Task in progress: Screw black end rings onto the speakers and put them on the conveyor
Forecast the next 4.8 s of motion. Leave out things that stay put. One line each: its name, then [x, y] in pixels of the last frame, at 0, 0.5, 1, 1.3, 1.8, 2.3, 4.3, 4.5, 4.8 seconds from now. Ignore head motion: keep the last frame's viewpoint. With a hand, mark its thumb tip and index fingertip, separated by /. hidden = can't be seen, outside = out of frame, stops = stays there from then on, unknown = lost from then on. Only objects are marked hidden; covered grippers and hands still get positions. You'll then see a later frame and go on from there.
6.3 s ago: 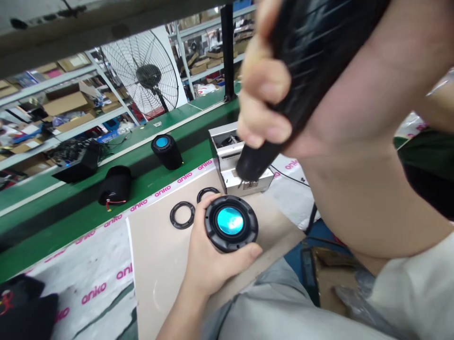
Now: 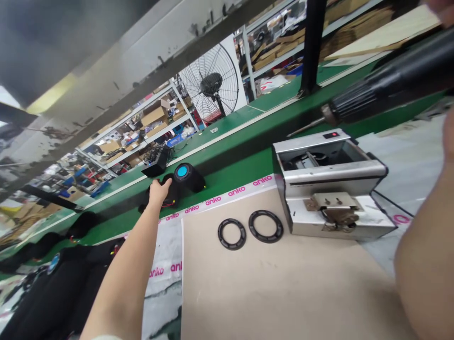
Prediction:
black electric screwdriver: hidden hidden [360, 137] [237, 158] [223, 231] [229, 232] [204, 265] [213, 259] [212, 256]
black speaker with blue end: [169, 189] [164, 194] [157, 200] stops
black speaker with blue end: [189, 178] [195, 176] [180, 239] [173, 275] [181, 294] [179, 287] [204, 286] [208, 280] [212, 280]
black plastic end ring: [231, 233] [231, 233] [231, 233] [231, 233] [229, 240] [239, 259] [203, 284] [206, 279] [206, 281]
left hand: [170, 178]/[165, 176] [185, 170]/[173, 162] [187, 239]/[148, 210] [201, 277]/[167, 237] [210, 322]/[177, 254] [203, 324]/[178, 252] [227, 337]/[192, 248] [231, 339]/[186, 240] outside/[191, 238]

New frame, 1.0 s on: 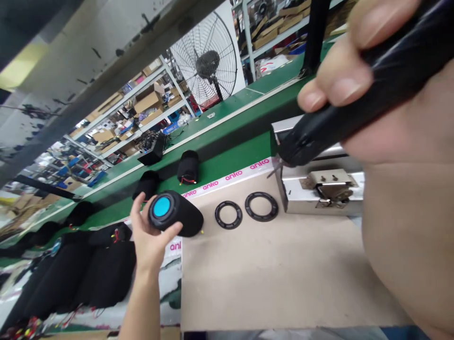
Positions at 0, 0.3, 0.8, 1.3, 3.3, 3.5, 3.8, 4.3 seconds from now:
black electric screwdriver: [369, 90] [233, 127] [219, 212] [225, 213] [200, 240] [208, 235] [207, 232] [202, 237]
black speaker with blue end: [174, 213] [184, 239] [194, 257] [190, 253] [212, 252] [214, 248] stops
black plastic end ring: [228, 214] [228, 214] [226, 220] [236, 236] [202, 256] [205, 252] [206, 253] [205, 256]
left hand: [183, 219]/[144, 194] [198, 252]/[164, 219] [206, 289]/[174, 234] [199, 291]/[175, 232] [221, 300]/[188, 227] [225, 302]/[182, 219] [224, 308]/[186, 217] [221, 306]/[189, 218]

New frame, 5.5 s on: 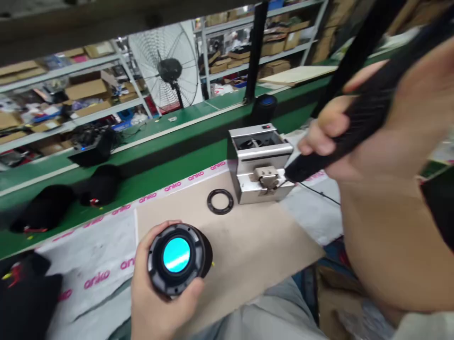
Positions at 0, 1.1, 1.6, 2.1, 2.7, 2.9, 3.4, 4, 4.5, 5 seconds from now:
black electric screwdriver: [362, 113] hidden hidden [382, 72] [308, 112] [358, 89] [307, 108] hidden [244, 138] [240, 147]
black speaker with blue end: [180, 258] [254, 232] [255, 229] [254, 230] [253, 231] [253, 227] [252, 228] [254, 225] [255, 225] [255, 229]
black plastic end ring: [176, 258] [259, 230] stops
left hand: [207, 267]/[172, 225] [293, 252]/[250, 200] [296, 253]/[253, 202] [296, 254]/[247, 199] [294, 254]/[244, 200] [296, 255]/[245, 199] [297, 254]/[245, 199] [293, 247]/[247, 198] [296, 250]/[247, 198] [300, 254]/[240, 197]

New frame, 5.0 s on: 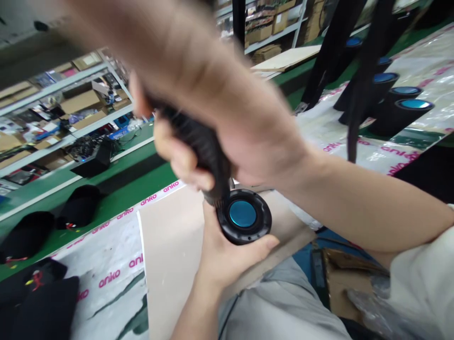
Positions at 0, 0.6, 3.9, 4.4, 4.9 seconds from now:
black electric screwdriver: [199, 146] [285, 94] hidden hidden [229, 165]
black speaker with blue end: [244, 217] [244, 218] [163, 150] stops
black speaker with blue end: [246, 101] [246, 101] [210, 119] [167, 190] [166, 254]
left hand: [280, 235]/[227, 189] [273, 236]/[229, 192] [221, 121]/[197, 105] [187, 200]/[135, 173] [209, 270]/[153, 211]

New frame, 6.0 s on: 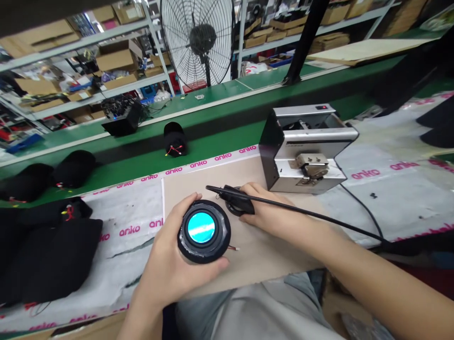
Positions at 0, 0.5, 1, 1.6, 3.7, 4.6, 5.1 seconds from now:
black electric screwdriver: [238, 200] [264, 186] [261, 191] [256, 200] outside hidden hidden
black speaker with blue end: [204, 231] [207, 223] [226, 219] [230, 216] [252, 201] [293, 198] [292, 199]
black plastic end ring: [238, 205] [242, 184] [238, 195] [231, 215] [251, 200] [291, 198] [290, 199]
left hand: [223, 253]/[197, 195] [232, 250]/[203, 195] [265, 252]/[222, 178] [272, 253]/[198, 168] [279, 221]/[241, 173] [331, 223]/[284, 170] [325, 223]/[284, 171]
right hand: [242, 216]/[240, 199] [243, 201]/[244, 175] unknown

